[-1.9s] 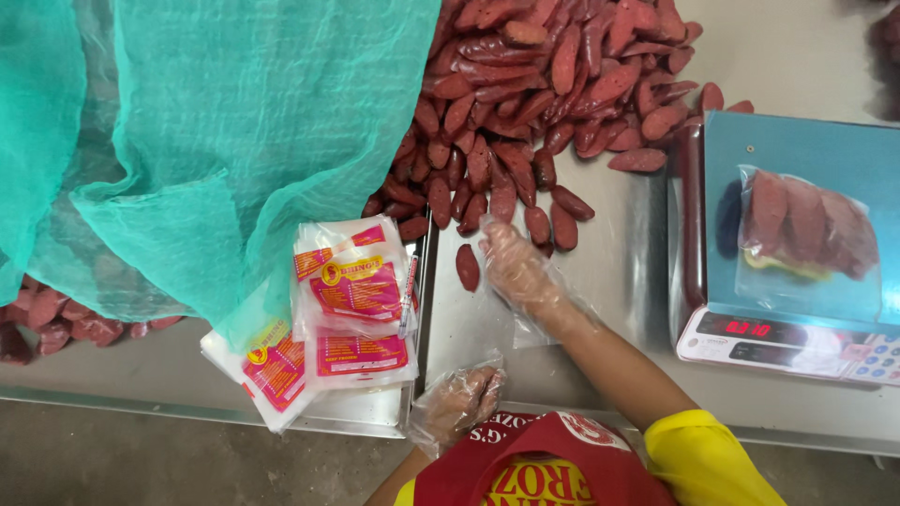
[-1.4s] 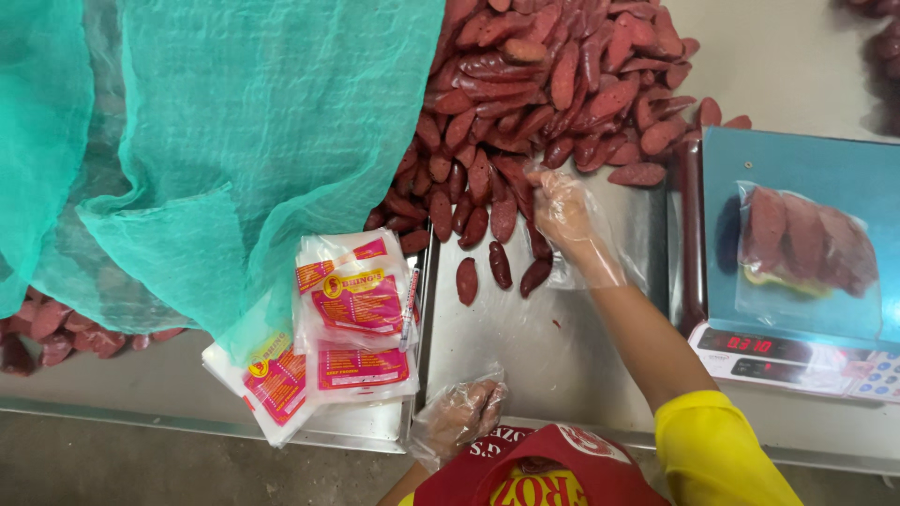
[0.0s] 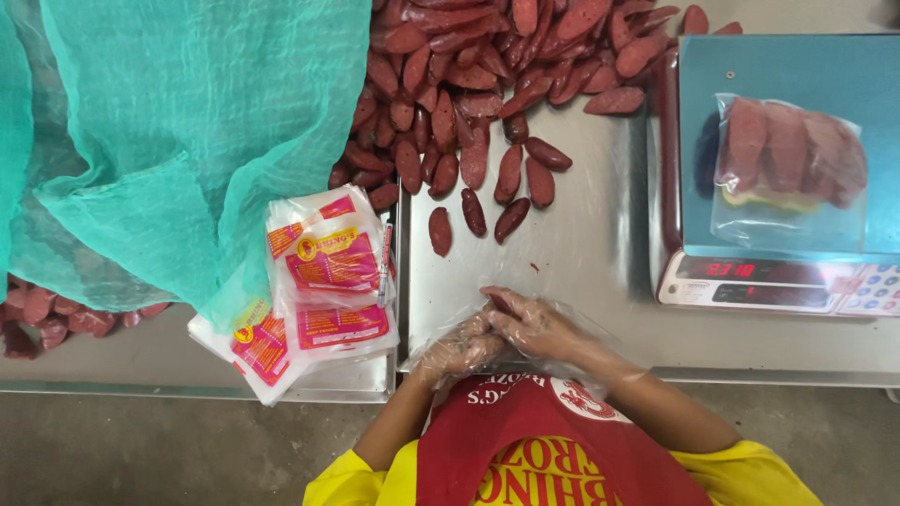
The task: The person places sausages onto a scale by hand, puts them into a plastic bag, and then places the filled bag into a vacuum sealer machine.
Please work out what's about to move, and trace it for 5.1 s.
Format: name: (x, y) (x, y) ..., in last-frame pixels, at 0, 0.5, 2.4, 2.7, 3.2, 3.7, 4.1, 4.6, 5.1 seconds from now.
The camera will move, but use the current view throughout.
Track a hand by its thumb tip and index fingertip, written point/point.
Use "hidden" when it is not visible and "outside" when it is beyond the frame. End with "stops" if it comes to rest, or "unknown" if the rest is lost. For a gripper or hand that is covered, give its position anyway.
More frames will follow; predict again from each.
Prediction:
clear plastic bag of sausage slices: (789, 166) (789, 166) (789, 166) (789, 166) (789, 166) (789, 166) (801, 164) (865, 193) (820, 170)
small dark red sausage slice: (498, 299) (503, 299) hidden outside outside outside (786, 246) (839, 272) (794, 214)
left hand: (500, 349)/(514, 321) (498, 355)/(501, 346) (498, 227)/(451, 172) (509, 179)/(464, 120) (486, 175)/(483, 188) (674, 209)/(675, 145) (730, 184)/(734, 165) (770, 205)/(858, 137) (745, 173)/(818, 115)
right hand: (492, 321)/(485, 292) (516, 329)/(485, 307) (804, 290)/(825, 243) (899, 239)/outside outside (894, 235)/(899, 220) (780, 269)/(795, 242) (840, 297)/(845, 275) (787, 234)/(791, 213)

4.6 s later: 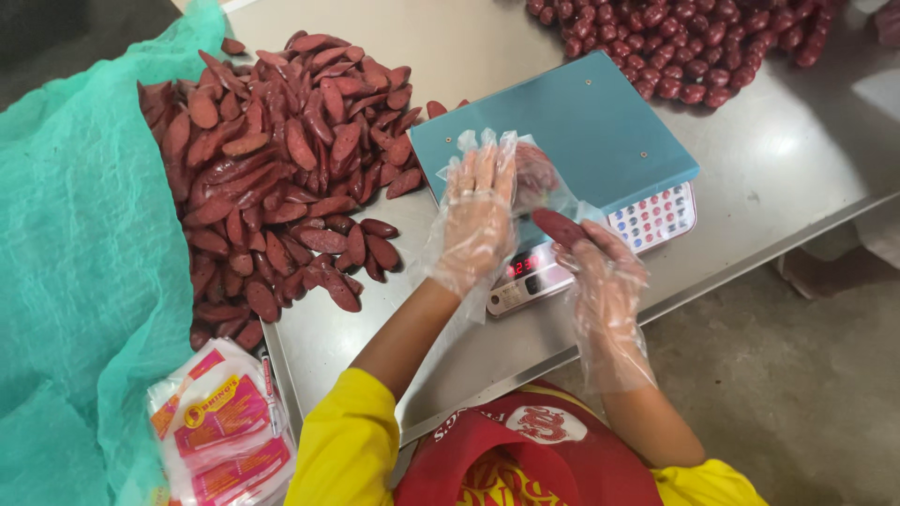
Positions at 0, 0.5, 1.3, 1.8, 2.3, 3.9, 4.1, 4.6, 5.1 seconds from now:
clear plastic bag of sausage slices: (523, 176) (524, 168) (492, 163) (487, 183) (396, 364) outside outside outside outside
small dark red sausage slice: (557, 226) (529, 201) hidden hidden hidden hidden hidden hidden hidden
left hand: (500, 205)/(503, 146) (493, 190)/(506, 137) (498, 199)/(517, 153) (469, 186)/(464, 175) (374, 373)/(390, 369) (635, 316)/(641, 332) (619, 320)/(616, 333) (676, 351)/(663, 359) (620, 361)/(627, 355)
right hand: (579, 240)/(583, 223) (538, 215)/(542, 199) (515, 188)/(508, 187) (541, 185)/(534, 170) (460, 339)/(463, 332) outside outside outside outside

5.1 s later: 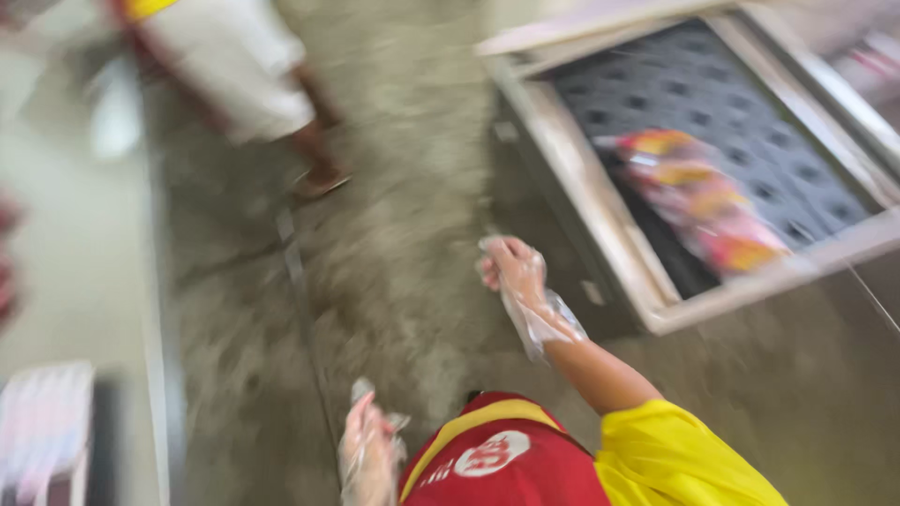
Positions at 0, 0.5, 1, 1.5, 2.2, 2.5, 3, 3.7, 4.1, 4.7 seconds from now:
left hand: (373, 418)/(375, 403) outside outside outside outside outside outside outside outside outside
right hand: (498, 246)/(491, 248) outside outside outside outside outside outside outside outside outside

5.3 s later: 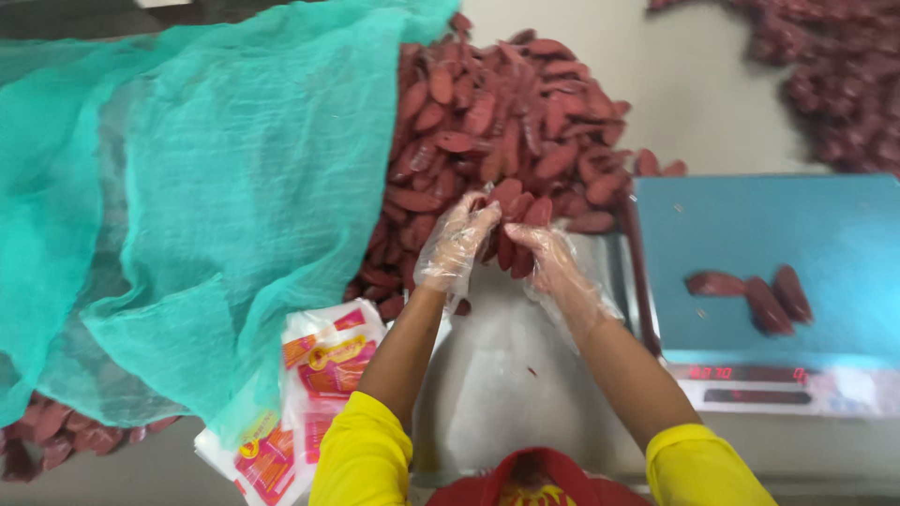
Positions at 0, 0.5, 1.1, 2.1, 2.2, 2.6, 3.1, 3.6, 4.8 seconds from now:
handful of red sausage slices: (515, 222) (774, 240) (751, 257) stops
long red sausage slice: hidden hidden (792, 277) (796, 243) (799, 257) (570, 383) (577, 409) hidden hidden
left hand: (500, 207)/(499, 205) (745, 233)/(733, 209) (536, 254)/(536, 246) (502, 404)/(501, 431) (502, 404)/(501, 430) (552, 411)/(556, 388) (573, 375)/(582, 376) (765, 223)/(759, 223) (552, 415)/(559, 416)
right hand: (519, 226)/(512, 218) (799, 246)/(811, 224) outside (789, 243)/(811, 230) (815, 237)/(836, 229) (600, 396)/(582, 386) (556, 467)/(541, 439) (631, 475)/(622, 489) (678, 352)/(671, 327)

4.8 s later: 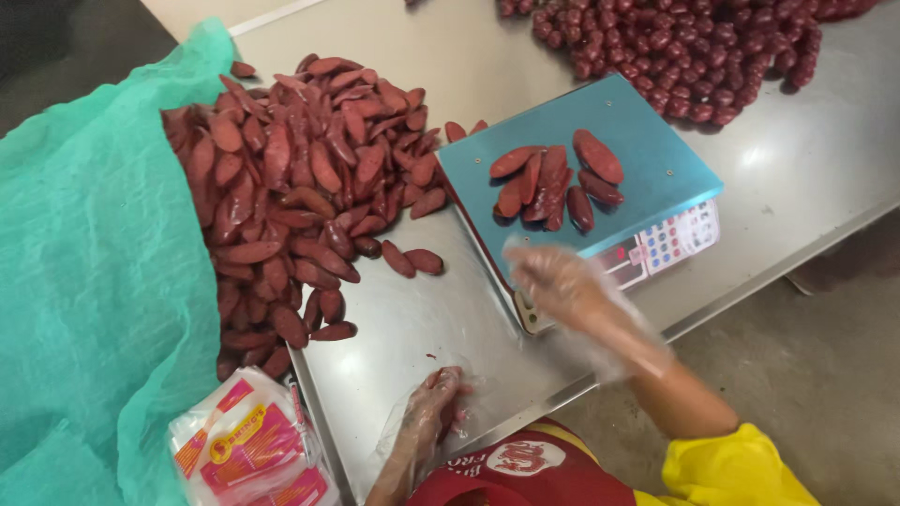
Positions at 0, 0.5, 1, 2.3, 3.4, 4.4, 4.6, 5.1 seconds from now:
oval red sausage slice: hidden hidden hidden hidden (542, 116) (542, 116) (520, 118) (438, 158)
left hand: (450, 374)/(463, 372) (365, 365)/(357, 347) (344, 403)/(336, 388) (370, 401)/(363, 386) (445, 376)/(451, 371) (415, 401)/(414, 381) (404, 397)/(406, 389) (387, 419)/(385, 409)
right hand: (513, 273)/(502, 255) (474, 169)/(476, 153) (358, 257)/(378, 248) (551, 129)/(551, 128) (644, 215)/(642, 251) (573, 98)/(574, 90) (549, 110)/(555, 101) (429, 98)/(427, 99)

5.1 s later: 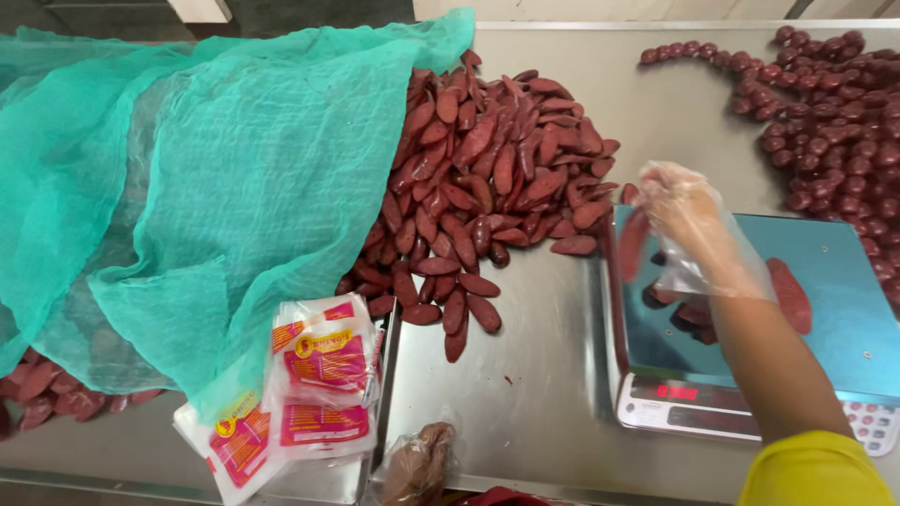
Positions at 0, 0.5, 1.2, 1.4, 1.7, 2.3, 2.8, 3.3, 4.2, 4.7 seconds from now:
oval red sausage slice: (633, 242) (511, 283) hidden hidden hidden hidden hidden hidden hidden hidden
large red sausage slice: hidden hidden (476, 334) (493, 341) (497, 368) (661, 306) stops
left hand: (441, 440)/(442, 429) (429, 431)/(428, 422) (459, 346)/(464, 334) (470, 322)/(483, 315) (462, 320)/(471, 318) (474, 315)/(460, 296) (469, 276)/(448, 254) (373, 337)/(390, 314) (455, 409)/(455, 415) (444, 424)/(445, 431)
right hand: (653, 186)/(649, 186) (508, 217)/(515, 198) (485, 318)/(476, 302) (483, 349)/(487, 319) (496, 389)/(494, 369) (899, 394)/outside outside (528, 380)/(524, 371) (650, 285)/(667, 256) (799, 313)/(803, 301)

